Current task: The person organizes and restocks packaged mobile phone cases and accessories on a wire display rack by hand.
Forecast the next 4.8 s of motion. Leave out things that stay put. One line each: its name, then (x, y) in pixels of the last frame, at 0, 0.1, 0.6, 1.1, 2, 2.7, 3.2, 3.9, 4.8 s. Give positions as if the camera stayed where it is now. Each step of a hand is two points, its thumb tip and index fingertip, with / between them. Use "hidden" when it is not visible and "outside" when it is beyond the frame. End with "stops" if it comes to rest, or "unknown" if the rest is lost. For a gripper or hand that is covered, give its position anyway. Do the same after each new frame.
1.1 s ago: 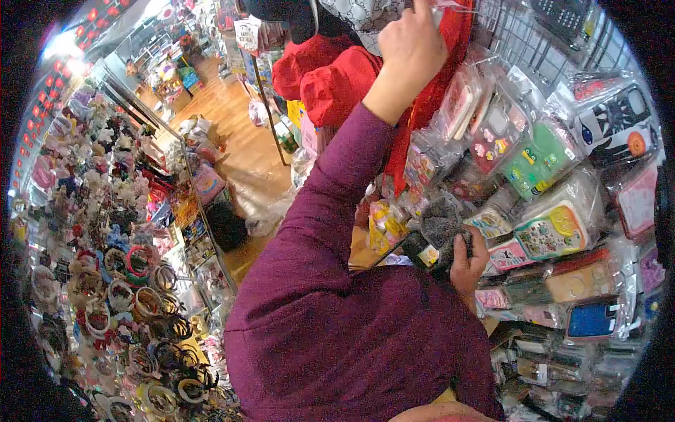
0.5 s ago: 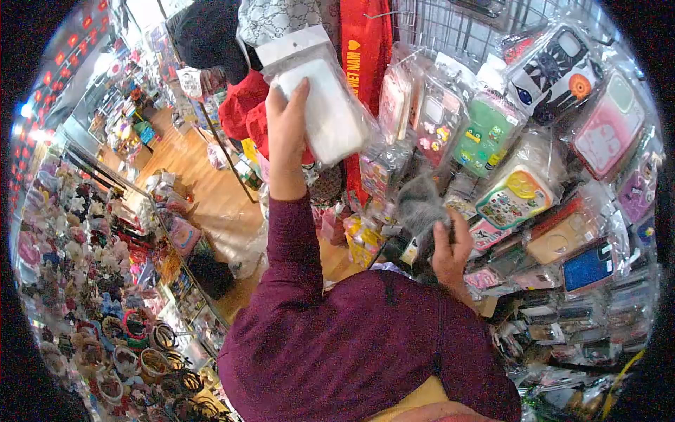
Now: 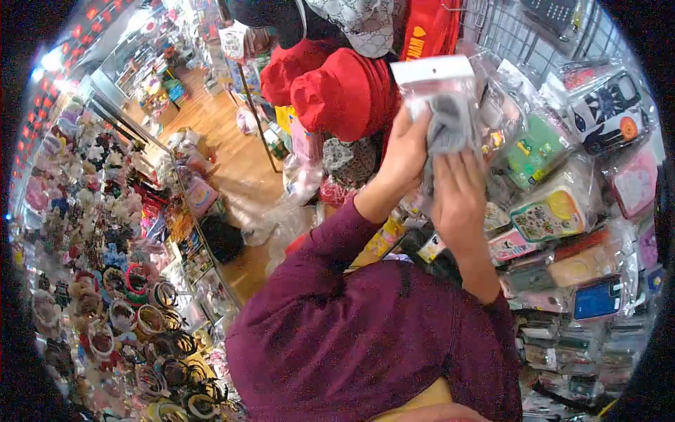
packaged pink and blue cartoon phone case: (443, 105) (441, 111) (473, 163) (457, 156) (436, 136) (447, 158) (443, 197) (455, 152) (492, 118)
gray cleaning cloth: (447, 129) (436, 146) (530, 121) (491, 170) (443, 165) (478, 203) (486, 206) (460, 160) (527, 189)
left hand: (430, 105)/(435, 88) (418, 91)/(429, 86) (458, 140)/(471, 138) (453, 134)/(439, 105) (419, 124)/(449, 128) (453, 160)/(455, 149) (438, 181)/(450, 186) (440, 161)/(449, 183) (479, 113)/(480, 79)
right hand: (442, 179)/(439, 149) (430, 192)/(430, 165) (539, 134)/(536, 124) (466, 182)/(482, 157) (429, 201)/(443, 174) (476, 201)/(485, 191) (474, 197)/(481, 191) (434, 207)/(461, 166) (494, 187)/(507, 158)

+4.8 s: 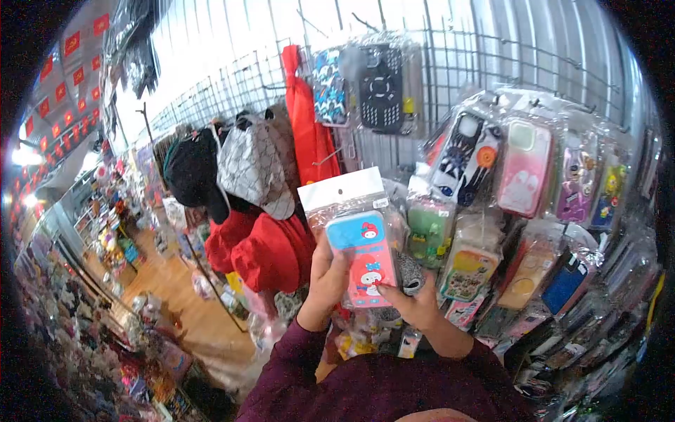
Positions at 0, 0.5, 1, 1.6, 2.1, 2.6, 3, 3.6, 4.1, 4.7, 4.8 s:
packaged pink and blue cartoon phone case: (356, 245) (329, 95) (342, 72) (350, 75) (356, 72) (356, 71) (358, 77) (343, 91) (353, 69) stops
gray cleaning cloth: (410, 276) (418, 275) (413, 311) (409, 321) (415, 328) (417, 332) (417, 333) (416, 333) (410, 333) stops
left hand: (343, 248)/(340, 220) (321, 79)/(290, 52) (342, 58)/(305, 13) (350, 63)/(317, 19) (355, 55)/(323, 22) (354, 52)/(330, 28) (355, 57)/(336, 30) (317, 57)/(315, 47) (333, 35)/(333, 16) (339, 30)/(345, 17) (338, 31)/(343, 19)
right hand: (380, 291)/(384, 265) (408, 287)/(409, 269) (410, 312)/(411, 306) (409, 330)/(413, 322) (410, 334)/(415, 324) (411, 337)/(413, 329) (412, 337)/(413, 333) (410, 337)/(417, 324) stops

